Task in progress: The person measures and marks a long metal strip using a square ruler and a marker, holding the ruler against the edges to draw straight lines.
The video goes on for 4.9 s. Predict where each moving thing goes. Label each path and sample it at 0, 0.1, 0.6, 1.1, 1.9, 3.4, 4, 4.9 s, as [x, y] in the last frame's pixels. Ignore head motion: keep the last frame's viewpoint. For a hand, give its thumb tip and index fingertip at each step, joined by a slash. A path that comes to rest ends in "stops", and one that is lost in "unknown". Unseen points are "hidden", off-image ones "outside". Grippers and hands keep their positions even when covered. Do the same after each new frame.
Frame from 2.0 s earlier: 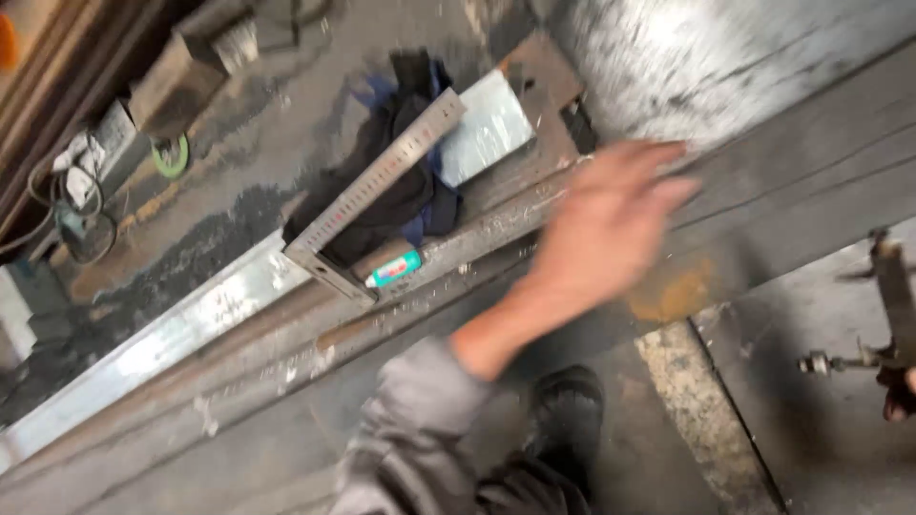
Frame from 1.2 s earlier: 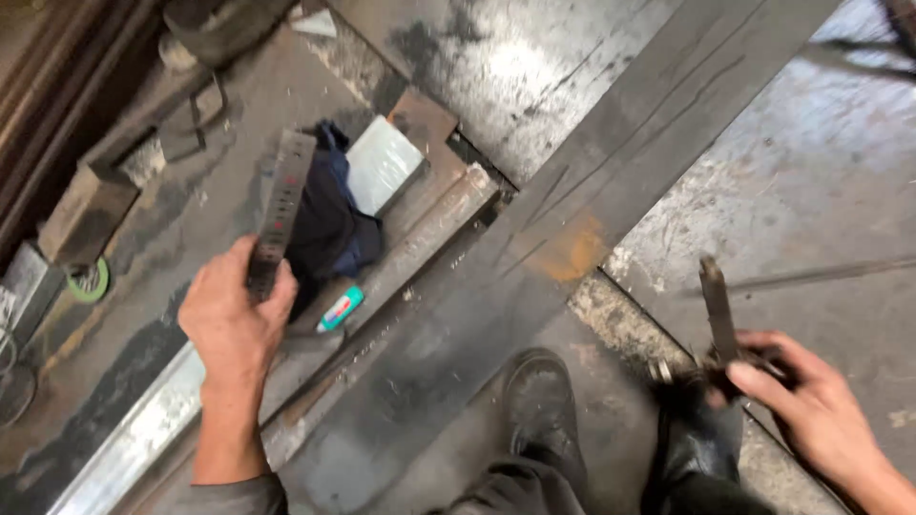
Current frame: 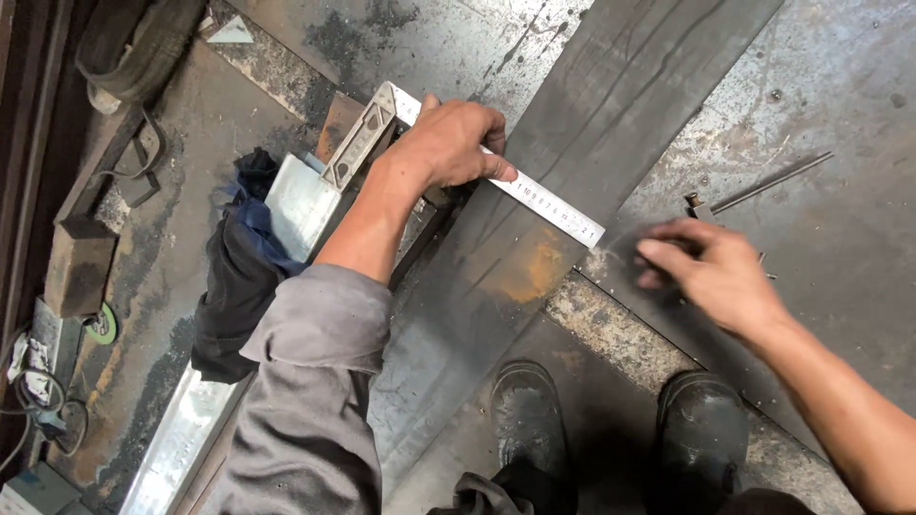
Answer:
steel L-shaped square ruler: [487, 163] [488, 161] [493, 159] [509, 141] [525, 125] stops
left hand: [511, 180]/[491, 157] [512, 181]/[492, 158] [518, 173]/[501, 154] [531, 153]/[509, 126] [499, 115]/[500, 119] [512, 117]/[508, 120] [500, 112]/[501, 116] [503, 110]/[504, 110]
right hand: [651, 248]/[649, 242] [626, 242]/[622, 239] [619, 234]/[618, 237] [631, 220]/[630, 223] [651, 201]/[648, 202] [660, 212]/[652, 214] [649, 203]/[637, 205] [651, 206]/[640, 208]

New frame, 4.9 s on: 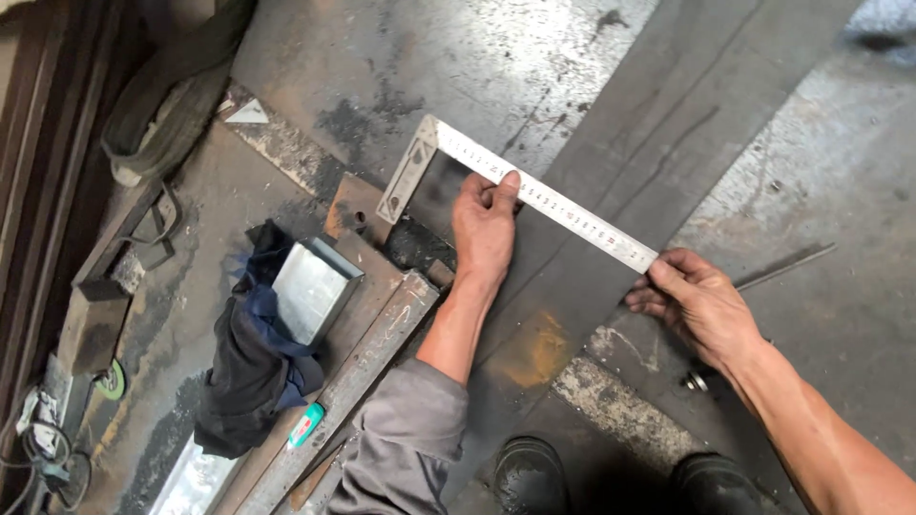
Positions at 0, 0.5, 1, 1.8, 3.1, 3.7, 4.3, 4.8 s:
left hand: [511, 177]/[511, 175] [519, 179]/[517, 180] [518, 178]/[517, 180] [516, 177]/[514, 179] [562, 208]/[519, 189] [565, 209]/[516, 189] [560, 200]/[516, 182] [552, 197]/[506, 176]
right hand: [657, 265]/[646, 265] [665, 268]/[653, 266] [663, 267]/[653, 266] [657, 267]/[650, 269] [656, 264]/[650, 269] [659, 266]/[653, 270] [710, 344]/[763, 331] [718, 324]/[726, 313]

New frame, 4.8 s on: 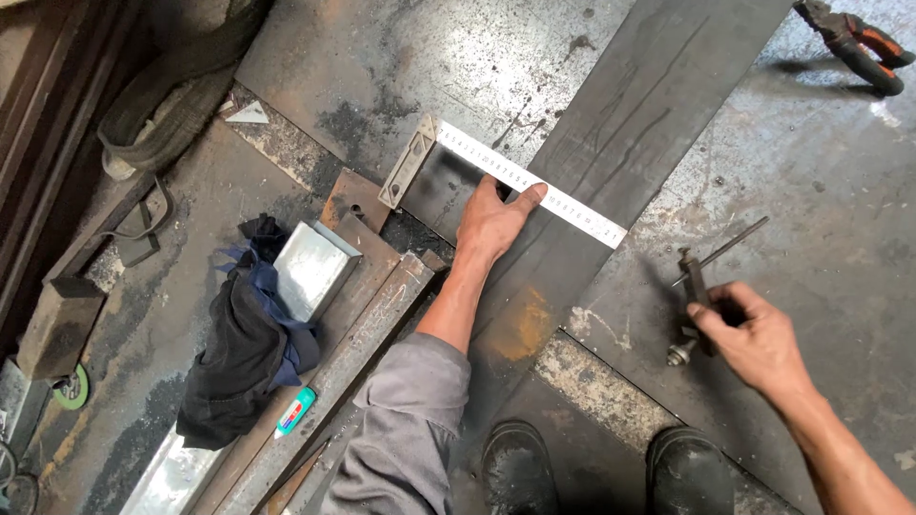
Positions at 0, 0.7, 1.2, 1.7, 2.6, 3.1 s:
metal marking gauge with scriber rod: [698, 295] [704, 261] [683, 239] [629, 217] [595, 210] [595, 212]
right hand: [694, 310]/[701, 302] [708, 287]/[709, 257] [688, 266]/[697, 233] [648, 232]/[649, 211] [620, 235]/[619, 213] [620, 240]/[620, 215]

